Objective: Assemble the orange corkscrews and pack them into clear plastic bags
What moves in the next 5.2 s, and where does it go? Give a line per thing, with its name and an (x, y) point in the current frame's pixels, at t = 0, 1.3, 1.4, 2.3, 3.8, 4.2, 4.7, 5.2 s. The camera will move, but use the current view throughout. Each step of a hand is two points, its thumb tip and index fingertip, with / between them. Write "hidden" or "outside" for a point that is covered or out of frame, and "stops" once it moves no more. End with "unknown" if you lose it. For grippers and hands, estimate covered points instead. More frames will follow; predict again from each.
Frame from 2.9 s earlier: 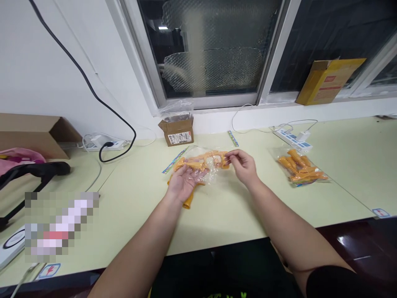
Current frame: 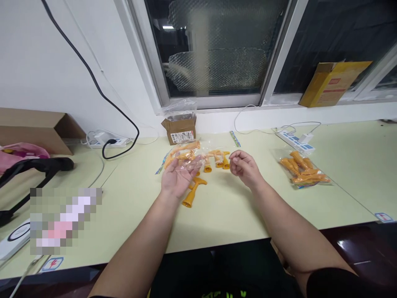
clear plastic bag with colorful header: hidden (187, 159) (187, 160) (201, 165) (193, 164) (190, 164) (167, 154) (175, 159)
orange T-shaped corkscrew: hidden (232, 158) (227, 158) (212, 157) (203, 165) (196, 163) hidden hidden
orange T-shaped corkscrew: (192, 193) (192, 193) (192, 193) (192, 193) (192, 193) (192, 193) (192, 193) (190, 208)
right hand: (229, 162)/(227, 162) (237, 158)/(235, 156) (232, 162)/(229, 157) (220, 162)/(225, 157) (219, 176)/(211, 158) (212, 182)/(204, 166) (193, 211)/(183, 197) (196, 213)/(190, 208)

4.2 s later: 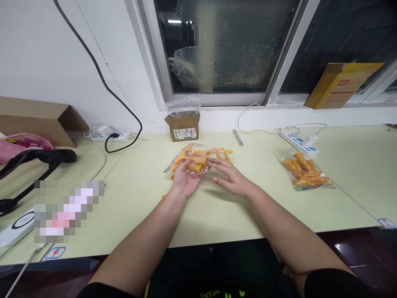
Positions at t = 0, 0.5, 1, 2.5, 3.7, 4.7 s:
clear plastic bag with colorful header: (192, 161) (170, 150) (178, 155) (195, 160) (199, 162) (193, 158)
orange T-shaped corkscrew: (193, 183) (193, 183) (195, 203) (210, 158) (201, 159) (196, 158)
orange T-shaped corkscrew: (228, 156) (228, 156) (228, 156) (228, 156) (228, 156) (241, 147)
left hand: (191, 158)/(197, 152) (161, 150)/(163, 141) (173, 152)/(177, 144) (190, 156)/(199, 152) (194, 159)/(202, 155) (181, 154)/(191, 147)
right hand: (214, 179)/(207, 164) (194, 208)/(185, 193) (197, 209)/(191, 204) (217, 164)/(211, 156) (216, 167)/(212, 153) (253, 142)/(251, 142)

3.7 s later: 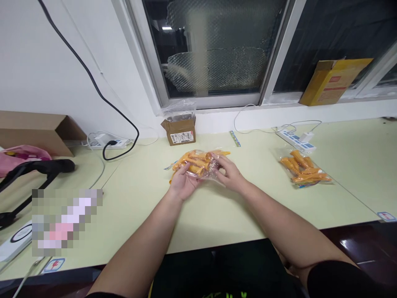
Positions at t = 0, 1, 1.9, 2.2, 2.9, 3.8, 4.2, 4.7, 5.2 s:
clear plastic bag with colorful header: (196, 166) (186, 163) (190, 165) (193, 166) (191, 167) (195, 168) (209, 175) (204, 180) (199, 180)
orange T-shaped corkscrew: (226, 155) (235, 148) (208, 156) (206, 156) (199, 160) hidden hidden hidden hidden
left hand: (191, 163)/(199, 158) (178, 158)/(188, 150) (183, 159)/(194, 153) (191, 161)/(199, 157) (197, 163)/(196, 156) (193, 161)/(211, 170) (197, 166)/(194, 161) (200, 166)/(199, 160) (193, 163)/(193, 164)
right hand: (214, 169)/(209, 156) (248, 142)/(247, 142) (216, 163)/(223, 155) (216, 161)/(220, 159) (212, 169)/(209, 166) (218, 168)/(215, 163) (224, 153)/(219, 157) (218, 160)/(210, 164) (218, 162)/(212, 164)

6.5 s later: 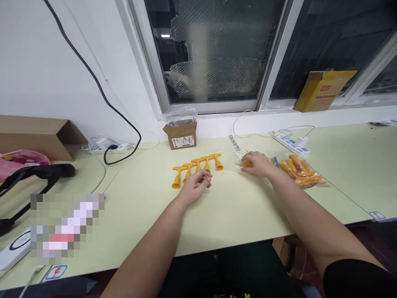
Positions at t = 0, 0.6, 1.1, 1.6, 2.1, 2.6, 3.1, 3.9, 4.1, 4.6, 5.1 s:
clear plastic bag with colorful header: (253, 164) (260, 174) (279, 168) stops
clear plastic bag with colorful header: (220, 145) (220, 145) (220, 145) (221, 146) (226, 158) (213, 182) (193, 165) (195, 159) (203, 162) (218, 167) (221, 173)
left hand: (210, 178)/(211, 178) (211, 181)/(212, 183) (209, 181)/(211, 182) (210, 184)/(213, 185) (211, 183)/(212, 179) (193, 164)/(196, 162) (183, 161)/(176, 162) (187, 160)/(187, 158) (192, 163)/(190, 158) (213, 181)/(210, 167) (209, 173)/(211, 169)
right hand: (244, 166)/(243, 162) (249, 169)/(248, 160) (239, 162)/(237, 155) (230, 154)/(228, 152) (240, 153)/(243, 150) (233, 161)/(232, 163) (226, 164)/(226, 165) (226, 163)/(221, 161) (231, 164)/(226, 162) (229, 161)/(212, 160) (224, 161)/(211, 163)

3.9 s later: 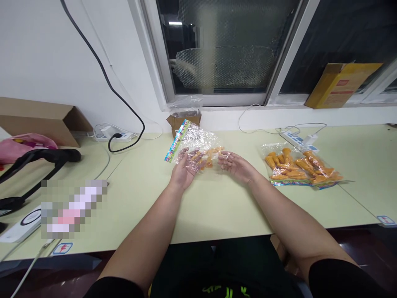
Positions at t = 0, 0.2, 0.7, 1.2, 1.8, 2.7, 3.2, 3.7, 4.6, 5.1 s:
clear plastic bag with colorful header: (197, 149) (206, 153) (221, 159) (224, 165) (231, 162) (223, 162) (200, 151) (202, 152) (200, 155) (204, 156)
orange T-shaped corkscrew: (220, 156) (220, 156) (220, 156) (220, 156) (220, 156) (220, 156) (220, 156) (221, 154) (231, 155) (215, 158)
left hand: (190, 152)/(189, 150) (195, 154)/(192, 150) (214, 174)/(213, 160) (211, 166)/(213, 162) (202, 159)/(200, 160) (201, 157)/(207, 154) (175, 150)/(182, 143) (174, 151)/(180, 144) (177, 152)/(187, 147) (184, 152)/(198, 150)
right hand: (229, 157)/(224, 155) (234, 158)/(229, 156) (232, 154)/(214, 153) (227, 154)/(213, 156) (238, 149)/(220, 147) (239, 149)/(219, 145) (247, 147)/(236, 146) (223, 166)/(221, 161) (235, 154)/(236, 148) (225, 164)/(221, 157)

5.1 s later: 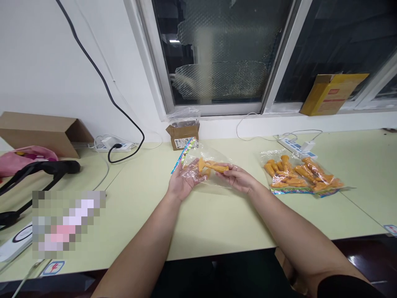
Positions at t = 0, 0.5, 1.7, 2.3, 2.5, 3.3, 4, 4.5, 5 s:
clear plastic bag with colorful header: (202, 166) (212, 175) (198, 167) stops
orange T-shaped corkscrew: (214, 167) (207, 177) (189, 170) stops
orange T-shaped corkscrew: hidden hidden (214, 168) (230, 161) (234, 157) (235, 163) stops
left hand: (183, 161)/(197, 159) (192, 165)/(203, 162) (174, 164)/(181, 155) stops
right hand: (224, 173)/(220, 165) (218, 183)/(212, 175) (213, 186)/(209, 179) (234, 162)/(236, 163) (239, 158)/(240, 157) (232, 160)/(232, 164) (235, 156)/(236, 162) stops

